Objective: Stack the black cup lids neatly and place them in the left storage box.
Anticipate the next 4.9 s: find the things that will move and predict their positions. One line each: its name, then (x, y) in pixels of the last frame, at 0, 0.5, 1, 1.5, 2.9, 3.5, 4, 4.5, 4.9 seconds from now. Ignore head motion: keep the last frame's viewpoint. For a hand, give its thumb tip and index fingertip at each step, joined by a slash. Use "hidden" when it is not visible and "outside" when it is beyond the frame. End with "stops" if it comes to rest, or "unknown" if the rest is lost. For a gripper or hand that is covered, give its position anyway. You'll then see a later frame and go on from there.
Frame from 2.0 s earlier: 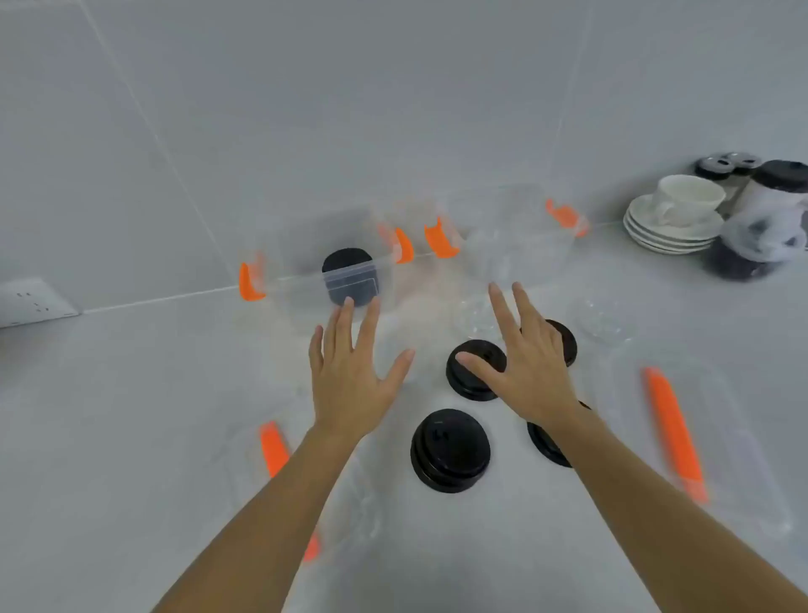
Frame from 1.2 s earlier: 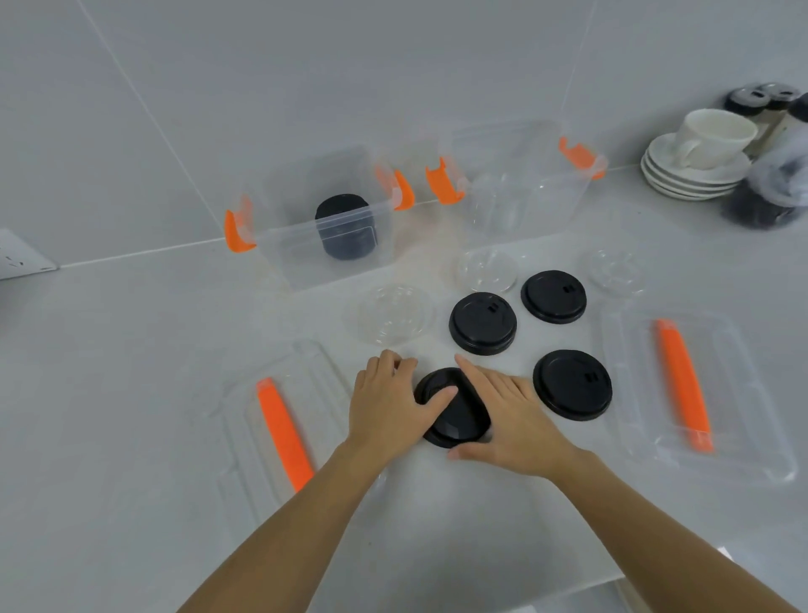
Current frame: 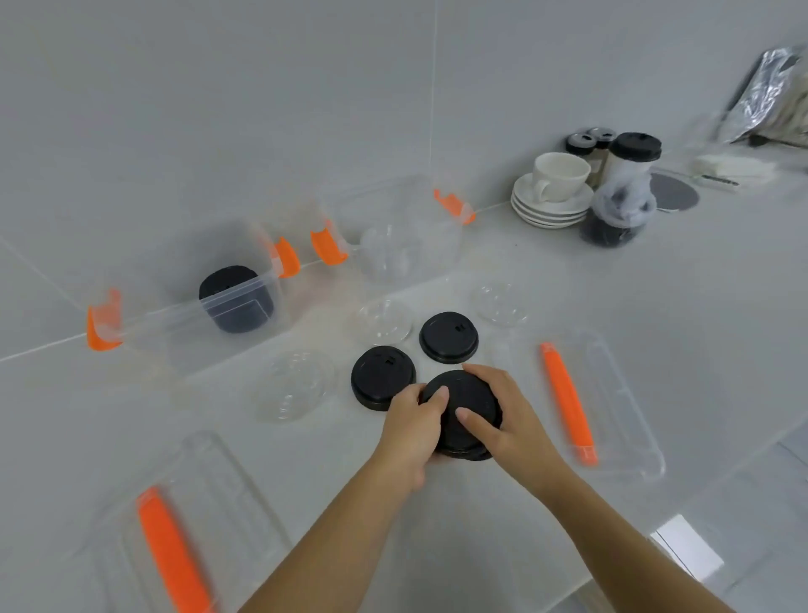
stack of black cup lids: (461, 413) (482, 420) (467, 422) (467, 421) (453, 326) (448, 333) (428, 299) (376, 353) (377, 378)
left hand: (443, 386)/(450, 386) (462, 391)/(449, 394) (466, 404)/(446, 414) (467, 413)/(444, 408) (444, 316)/(435, 324) (447, 316)/(438, 324) (417, 285)/(400, 295) (364, 337)/(352, 353) (359, 358)/(347, 377)
right hand: (458, 410)/(459, 367) (474, 414)/(475, 377) (457, 410)/(474, 370) (452, 423)/(464, 378) (441, 322)/(447, 297) (436, 339)/(436, 304) (416, 298)/(418, 264) (363, 352)/(361, 320) (360, 374)/(360, 339)

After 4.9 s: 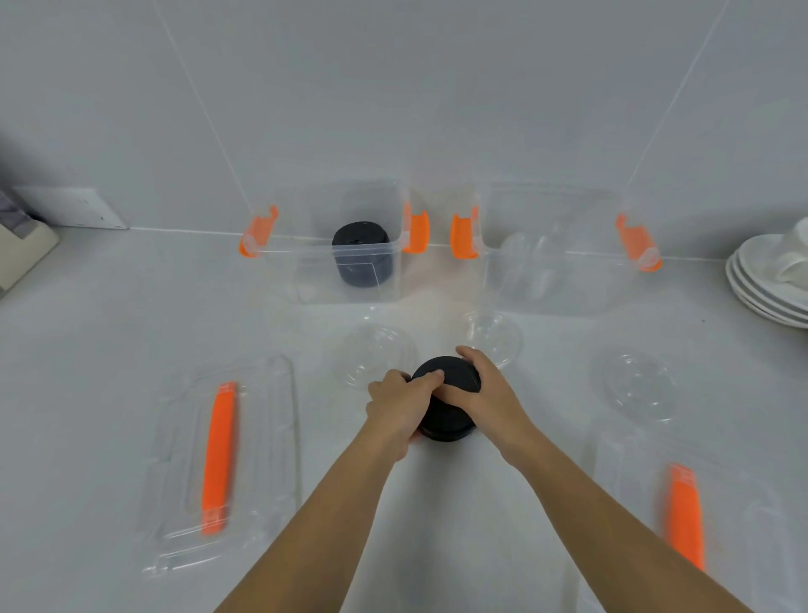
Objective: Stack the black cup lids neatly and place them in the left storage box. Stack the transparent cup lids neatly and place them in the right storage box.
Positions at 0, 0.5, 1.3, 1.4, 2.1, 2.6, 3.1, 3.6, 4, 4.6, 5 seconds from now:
stack of black cup lids: (446, 396) (448, 399) (437, 351) (428, 334) (341, 149) (353, 206) (356, 223) stops
left hand: (437, 368)/(419, 377) (437, 371)/(426, 380) (415, 312)/(412, 330) (401, 291)/(398, 312) (317, 103)/(325, 140) (341, 169)/(351, 190) (339, 178)/(355, 204) (296, 139)/(289, 138) (315, 276)/(307, 245) (361, 353)/(346, 345) (365, 359)/(350, 351)
right hand: (429, 384)/(450, 346) (439, 372)/(455, 384) (436, 317)/(447, 317) (427, 297)/(438, 300) (335, 105)/(359, 130) (347, 178)/(366, 195) (351, 186)/(382, 199) (363, 150)/(398, 126) (352, 279)/(396, 233) (343, 386)/(388, 318) (343, 384)/(381, 324)

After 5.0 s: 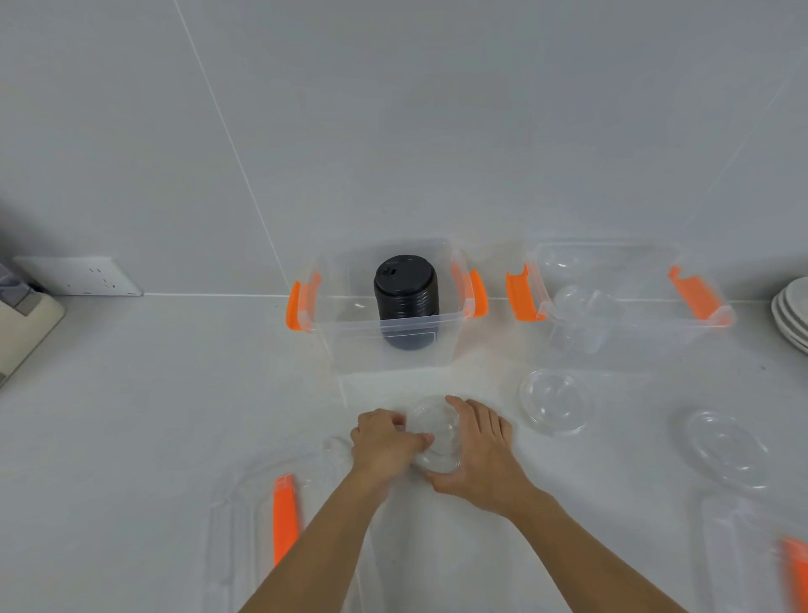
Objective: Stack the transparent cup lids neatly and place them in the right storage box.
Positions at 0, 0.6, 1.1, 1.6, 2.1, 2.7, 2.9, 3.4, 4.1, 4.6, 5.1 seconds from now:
stack of transparent cup lids: (436, 435) (496, 397) (560, 393) (550, 404) (551, 407) (565, 416) (597, 409) (722, 412) (716, 438) (725, 445) (738, 410)
left hand: (433, 436)/(410, 424) (484, 399)/(464, 374) (554, 393)/(533, 373) (543, 399)/(530, 383) (548, 408)/(533, 395) (564, 412)/(552, 392) (600, 405)/(583, 386) (726, 407)/(705, 388) (726, 435)/(712, 421) (739, 453)/(723, 439) (751, 402)/(707, 382)
right hand: (417, 469)/(444, 394) (491, 393)/(522, 350) (583, 379)/(583, 381) (569, 398)/(574, 389) (563, 401)/(581, 373) (574, 412)/(585, 382) (607, 401)/(621, 374) (744, 408)/(761, 379) (737, 435)/(757, 413) (742, 443)/(758, 417) (760, 402)/(790, 376)

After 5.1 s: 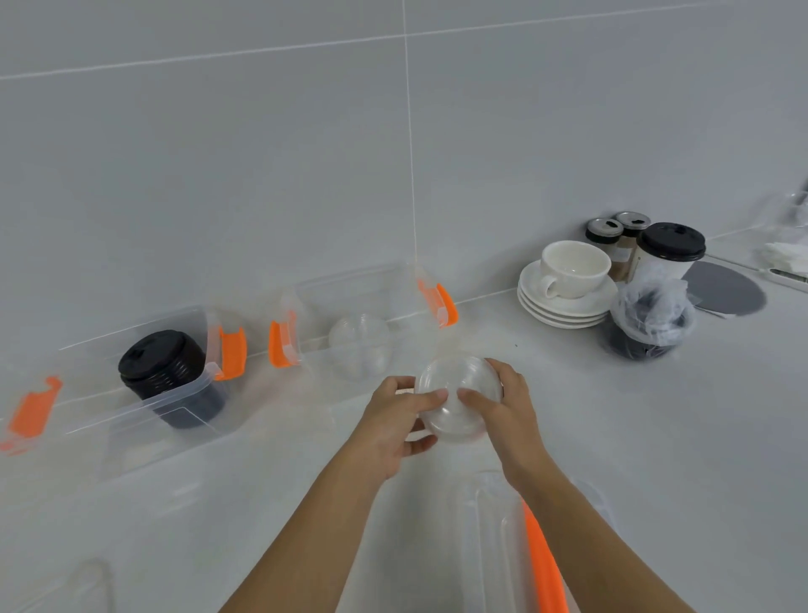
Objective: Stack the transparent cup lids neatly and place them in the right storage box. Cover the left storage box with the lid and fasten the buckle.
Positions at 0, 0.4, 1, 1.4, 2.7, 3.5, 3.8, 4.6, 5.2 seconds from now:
stack of transparent cup lids: (458, 397) (395, 323) (339, 271) (347, 309) (357, 333) (355, 325) stops
left hand: (448, 391)/(430, 380) (381, 316)/(364, 310) (331, 261)/(322, 266) (343, 290)/(331, 297) (352, 313)/(339, 324) (335, 284)/(344, 319) (335, 284)/(342, 316) (270, 221)/(277, 245) (48, 286)/(50, 262)
right hand: (459, 387)/(476, 358) (393, 313)/(409, 281) (340, 256)/(363, 240) (342, 292)/(365, 275) (348, 304)/(371, 310) (353, 290)/(380, 301) (352, 290)/(364, 310) (315, 210)/(360, 204) (133, 248)/(202, 202)

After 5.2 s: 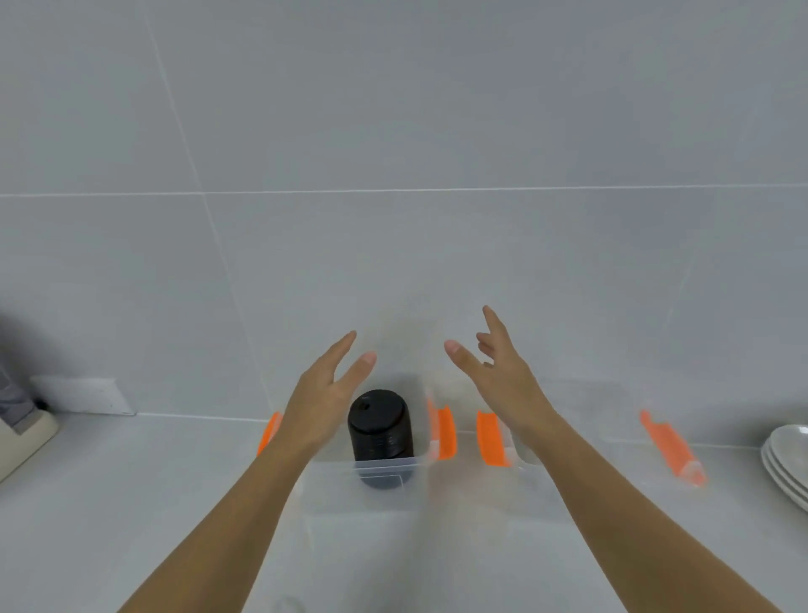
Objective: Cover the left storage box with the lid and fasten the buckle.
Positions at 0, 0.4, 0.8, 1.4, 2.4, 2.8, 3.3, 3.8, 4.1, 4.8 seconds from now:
stack of black cup lids: (380, 427) (380, 427) (380, 427) (369, 430) (360, 433) stops
left hand: (371, 350)/(358, 324) (341, 375)/(333, 359) (351, 378)/(342, 391) (373, 398)/(373, 425) (353, 411)/(364, 418) (354, 409)/(366, 420) (353, 412)/(364, 421) (351, 398)/(351, 409) (323, 362)/(320, 371) (139, 488)/(130, 423)
right hand: (448, 337)/(485, 300) (365, 377)/(407, 351) (376, 380)/(402, 396) (373, 396)/(371, 416) (370, 399)/(362, 415) (374, 401)/(364, 413) (373, 402)/(364, 417) (374, 387)/(387, 406) (369, 352)/(389, 368) (284, 419)/(327, 373)

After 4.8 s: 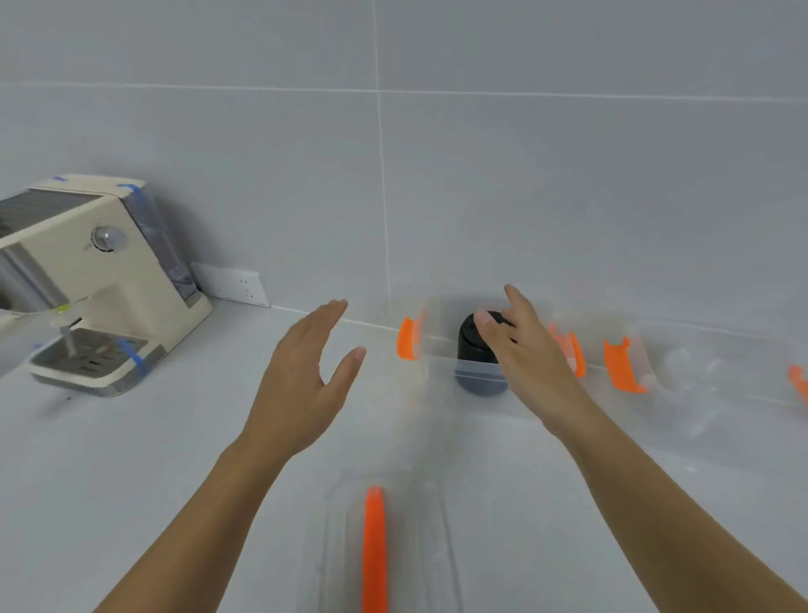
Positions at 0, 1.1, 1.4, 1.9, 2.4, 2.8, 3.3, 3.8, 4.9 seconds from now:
clear box lid with orange handle: (376, 550) (390, 557) (403, 523) (400, 481) (430, 420) (464, 350) (478, 353) (488, 330) (479, 348)
left hand: (361, 344)/(347, 292) (349, 558)/(299, 537) (338, 536)/(321, 521) (350, 456)/(347, 433) (405, 385)/(407, 359) (365, 327)/(363, 324) (418, 365)/(401, 338) (423, 317)/(416, 293) (435, 333)/(419, 304)
right hand: (478, 307)/(502, 276) (393, 574)/(449, 508) (423, 540)/(455, 474) (498, 404)/(507, 379) (522, 389)/(527, 365) (594, 347)/(601, 329) (584, 356)/(596, 345) (577, 330)/(593, 323) (544, 344)/(561, 334)

